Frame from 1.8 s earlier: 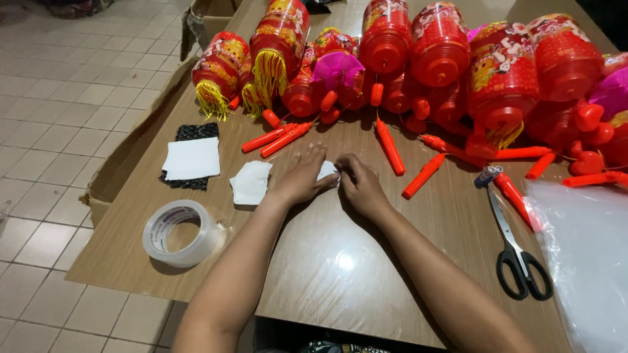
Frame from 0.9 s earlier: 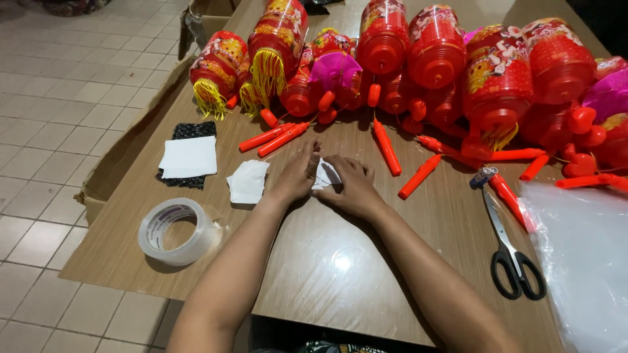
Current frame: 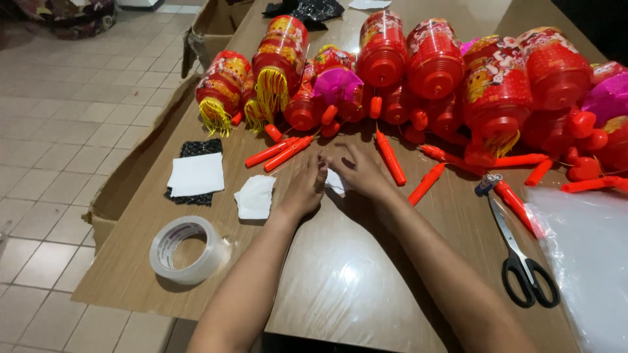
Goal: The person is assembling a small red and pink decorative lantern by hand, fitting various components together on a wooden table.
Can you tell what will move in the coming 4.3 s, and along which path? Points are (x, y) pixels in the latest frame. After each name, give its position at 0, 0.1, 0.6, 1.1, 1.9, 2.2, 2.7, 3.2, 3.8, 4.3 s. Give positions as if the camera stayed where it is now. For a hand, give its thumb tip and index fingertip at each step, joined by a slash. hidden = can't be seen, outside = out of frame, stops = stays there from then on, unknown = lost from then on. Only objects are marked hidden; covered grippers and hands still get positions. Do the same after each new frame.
small red lantern with pink top: (338, 76) (338, 76) (333, 65) (384, 66) (345, 209) (349, 208) (366, 222) (376, 233) (357, 231) (367, 205)
crumpled white tissue: (255, 197) (255, 197) (255, 197) (255, 197) (268, 189) (292, 177) (366, 201) (376, 215) (365, 205) (299, 172)
left hand: (327, 165)/(322, 148) (328, 168)/(324, 150) (324, 167)/(326, 149) (278, 151)/(300, 151) (271, 206)/(273, 194) (294, 194)/(298, 170) (362, 202)/(359, 196) (371, 231)/(371, 223) (355, 203)/(358, 201) (299, 169)/(290, 170)
right hand: (324, 161)/(333, 146) (336, 123)/(343, 106) (343, 77)/(340, 69) (420, 109)/(423, 95) (378, 224)/(372, 214) (380, 219)/(372, 212) (378, 227)/(373, 207) (363, 253)/(378, 201) (364, 254)/(383, 199) (373, 240)/(399, 190)

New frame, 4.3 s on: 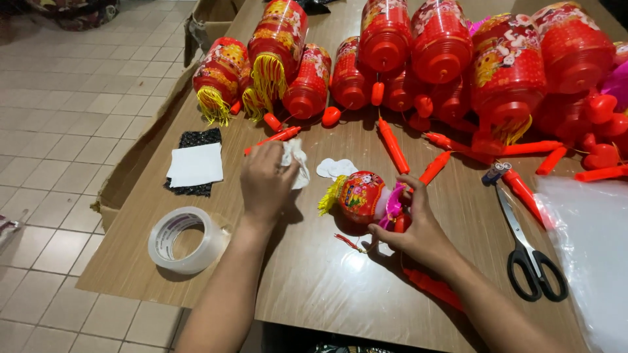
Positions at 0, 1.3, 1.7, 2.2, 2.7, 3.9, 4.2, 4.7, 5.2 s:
small red lantern with pink top: (367, 196) (382, 204) (373, 203) (364, 214) (372, 213) (349, 209) (356, 219) (358, 214) (369, 211)
crumpled white tissue: (295, 164) (277, 172) stops
folded white tissue piece: hidden (375, 186) (361, 193) (359, 200) (365, 199) (334, 185) (337, 191) (335, 190) (353, 202)
left hand: (295, 160)/(287, 162) (370, 210)/(381, 185) (359, 201)/(367, 176) (362, 201)/(368, 199) (365, 205)/(370, 195) (338, 179)/(342, 178) (336, 191)/(339, 186) (342, 186)/(342, 184) (363, 203)/(362, 190)
right hand: (373, 231)/(400, 179) (376, 233)/(402, 171) (380, 236)/(393, 172) (378, 227)/(386, 177) (377, 242)/(392, 181) (374, 238)/(385, 188) (375, 233)/(385, 188) (373, 241)/(385, 187) (370, 242)/(386, 179)

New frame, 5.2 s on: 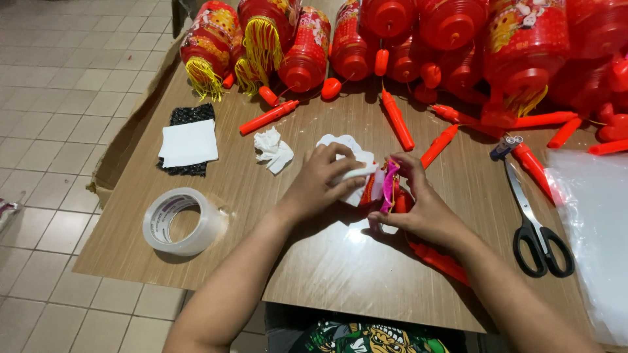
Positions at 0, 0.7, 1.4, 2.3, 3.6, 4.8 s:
folded white tissue piece: (354, 180) (337, 168) (361, 190) (351, 180) (360, 185) (354, 170)
left hand: (364, 182)/(363, 167) (346, 167)/(347, 154) (365, 183)/(365, 178) (355, 171)/(354, 167) (374, 185)/(376, 177) (369, 181)/(365, 150)
right hand: (372, 222)/(389, 155) (385, 208)/(397, 152) (373, 229)/(382, 164) (375, 220)/(392, 154) (370, 231)/(381, 166) (371, 226)/(402, 149)

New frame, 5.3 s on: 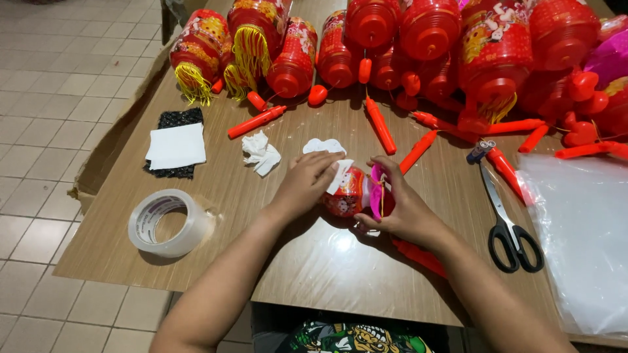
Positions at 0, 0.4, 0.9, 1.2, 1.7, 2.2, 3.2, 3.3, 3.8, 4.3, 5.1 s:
left hand: (336, 165)/(346, 158) (346, 170)/(347, 164) (350, 175)/(351, 168) (353, 185)/(356, 176) (356, 189)/(360, 170) (339, 171)/(342, 168) (342, 172)/(345, 163) (343, 172)/(350, 165) (359, 191)/(362, 187) (355, 183)/(359, 169) (339, 169)/(344, 163)
right hand: (355, 223)/(370, 158) (349, 226)/(362, 166) (353, 219)/(360, 165) (355, 218)/(362, 168) (355, 218)/(379, 148) (355, 231)/(371, 164) (359, 228)/(359, 170) (356, 233)/(357, 169) (358, 222)/(375, 161) (352, 219)/(368, 170) (359, 214)/(380, 161)

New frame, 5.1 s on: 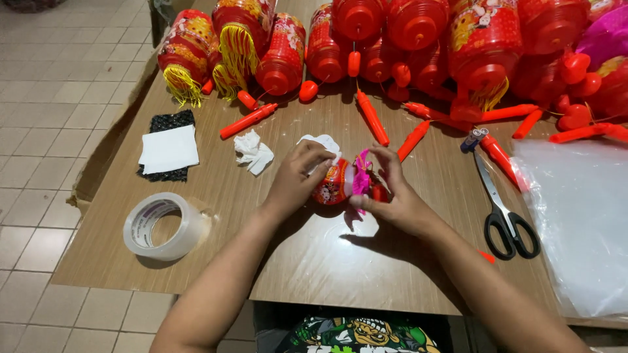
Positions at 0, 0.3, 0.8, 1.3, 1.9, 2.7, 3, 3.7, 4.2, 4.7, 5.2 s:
small red lantern with pink top: (338, 183) (349, 192) (348, 185) (338, 185) (341, 189) (346, 191) (348, 191) (346, 183) (346, 190) (344, 183) (344, 181)
folded white tissue piece: (324, 162) (330, 163) (341, 164) (328, 164) (327, 167) (346, 165) (349, 168) (336, 160) (341, 165) (330, 164) (331, 159)
left hand: (330, 164)/(335, 158) (351, 177)/(354, 172) (344, 172)/(352, 160) (337, 162)/(340, 155) (334, 160)/(339, 158) (345, 174)/(354, 167) (348, 178)/(356, 170) (338, 166)/(346, 154) (346, 177)/(354, 168) (336, 171)/(342, 158) (330, 164)/(338, 151)
right hand: (352, 208)/(371, 154) (354, 208)/(360, 154) (349, 208)/(355, 158) (347, 212)/(352, 166) (344, 216)/(355, 161) (345, 219)/(356, 157) (349, 220)/(365, 152) (348, 219)/(363, 149) (349, 229)/(367, 143) (351, 214)/(360, 154) (351, 212)/(359, 152)

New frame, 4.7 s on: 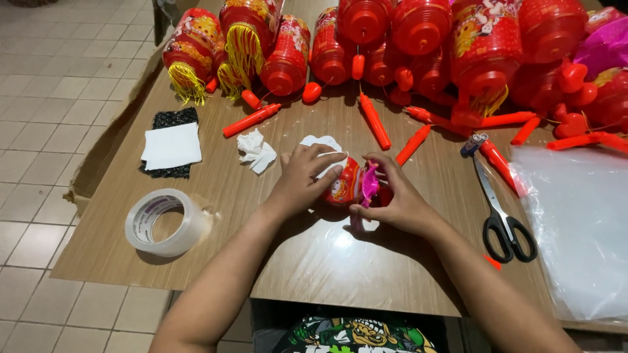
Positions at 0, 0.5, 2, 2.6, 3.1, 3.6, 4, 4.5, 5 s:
folded white tissue piece: (334, 165) (334, 160) (346, 167) (314, 165) (346, 178) (339, 171) (337, 171) (331, 167) (323, 165)
left hand: (340, 171)/(345, 159) (333, 164)/(341, 152) (353, 179)/(361, 169) (331, 160)/(335, 156) (349, 178)/(353, 171) (341, 166)/(349, 158) (337, 165)/(344, 158) (331, 160)/(340, 158) (325, 157)/(331, 158)
right hand: (354, 214)/(364, 155) (353, 213)/(362, 153) (356, 217)/(358, 158) (361, 208)/(378, 147) (349, 219)/(357, 163) (357, 216)/(358, 164) (357, 201)/(368, 162) (352, 224)/(362, 159) (362, 218)/(369, 161)

